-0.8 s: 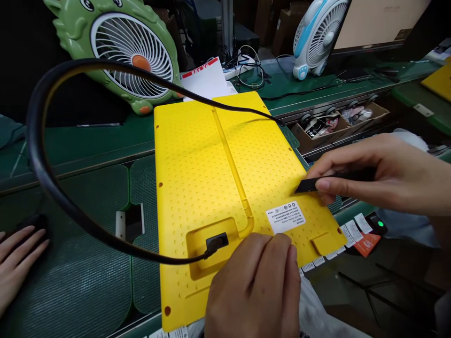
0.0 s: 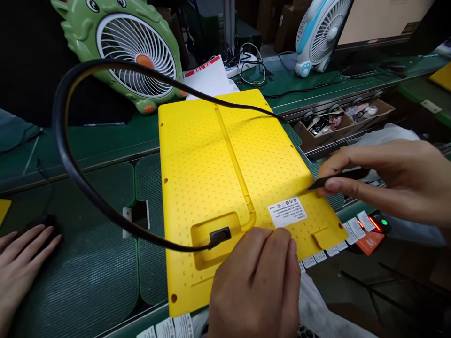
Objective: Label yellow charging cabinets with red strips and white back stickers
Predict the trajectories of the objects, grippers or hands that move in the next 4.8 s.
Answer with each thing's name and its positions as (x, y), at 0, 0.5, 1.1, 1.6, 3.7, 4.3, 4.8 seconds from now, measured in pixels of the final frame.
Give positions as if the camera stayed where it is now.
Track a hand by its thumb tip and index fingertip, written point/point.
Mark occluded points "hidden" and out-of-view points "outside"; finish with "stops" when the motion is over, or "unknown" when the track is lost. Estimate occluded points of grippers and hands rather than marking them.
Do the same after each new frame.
right hand: (326, 190)/(321, 187) (306, 191)/(322, 198) (305, 191)/(313, 196) (309, 192)/(312, 191) (307, 192)/(303, 191) (309, 194)/(306, 194) (308, 191)/(307, 192)

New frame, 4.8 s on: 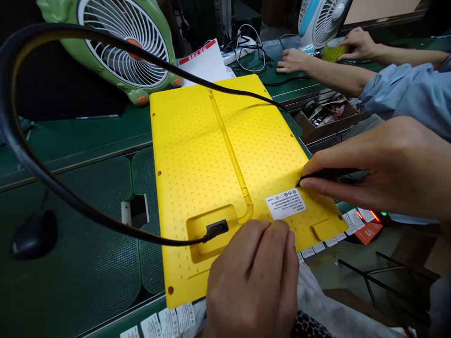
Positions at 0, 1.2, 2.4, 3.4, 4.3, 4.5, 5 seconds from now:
black tweezers: (331, 174) (326, 165) stops
right hand: (308, 182)/(306, 183) (302, 183)/(308, 186) (306, 181)/(306, 183) (305, 179)/(309, 184) (302, 181)/(315, 184) (301, 181)/(317, 183) (304, 180)/(313, 184)

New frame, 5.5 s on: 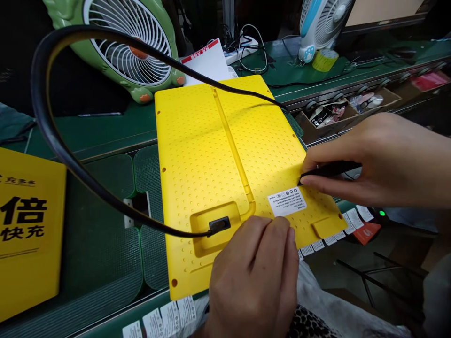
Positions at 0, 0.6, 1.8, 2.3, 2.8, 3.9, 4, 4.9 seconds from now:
black tweezers: (330, 170) (325, 164) (329, 168) (328, 166) (323, 163) (321, 162) (323, 161) (325, 166)
right hand: (312, 181)/(314, 181) (302, 179)/(315, 182) (306, 180)/(312, 183) (305, 179)/(316, 182) (300, 180)/(320, 181) (299, 183)/(323, 181) (300, 181)/(323, 181) (304, 180)/(323, 182)

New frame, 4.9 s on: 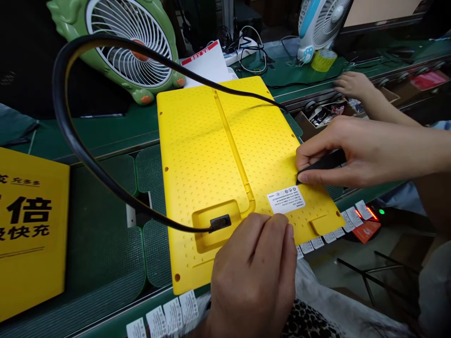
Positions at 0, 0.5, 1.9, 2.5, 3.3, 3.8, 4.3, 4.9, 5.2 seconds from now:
black tweezers: (322, 164) (320, 165) (309, 181) (309, 182) (347, 175) (391, 178) (369, 156) (298, 104) (281, 91)
left hand: (281, 227)/(291, 232) (279, 225)/(289, 228) (284, 228)/(287, 231) (283, 228)/(286, 232) (278, 195)/(290, 188) (289, 196)/(297, 193) (282, 192)/(288, 195) (277, 208)/(281, 203) (272, 203)/(278, 201)
right hand: (302, 178)/(320, 180) (298, 183)/(323, 180) (294, 190)/(316, 185) (294, 192)/(319, 185) (317, 190)/(329, 188) (341, 188)/(360, 187) (328, 163)/(338, 168) (266, 62)/(271, 63) (288, 142)/(280, 140)

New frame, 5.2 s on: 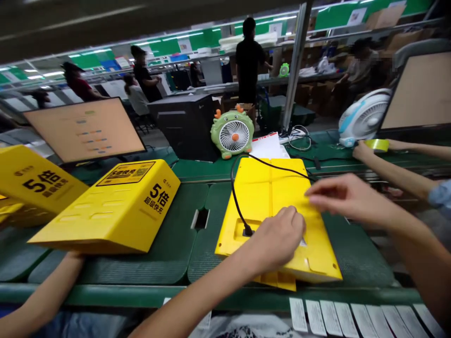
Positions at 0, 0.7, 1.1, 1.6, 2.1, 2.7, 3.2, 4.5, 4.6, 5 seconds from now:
white printed sticker: (303, 242) (293, 234) (312, 242) (304, 251) (313, 225) (314, 227) (314, 228) (314, 229) (314, 229) (328, 215)
left hand: (291, 231)/(297, 234) (231, 219)/(219, 200) (243, 241)/(239, 216) (287, 241)/(292, 252) (304, 262)/(310, 251) (305, 260)/(308, 246) (305, 261)/(306, 247) (305, 262)/(306, 247) (304, 261)/(306, 247) (285, 272)/(285, 253)
right hand: (305, 194)/(304, 193) (299, 237)/(309, 244) (306, 243)/(322, 244) (314, 256)/(316, 240) (310, 230)/(319, 221) (309, 230)/(319, 223) (309, 231)/(317, 225) (311, 232)/(317, 225) (311, 232)/(317, 224) (326, 214)/(331, 214)

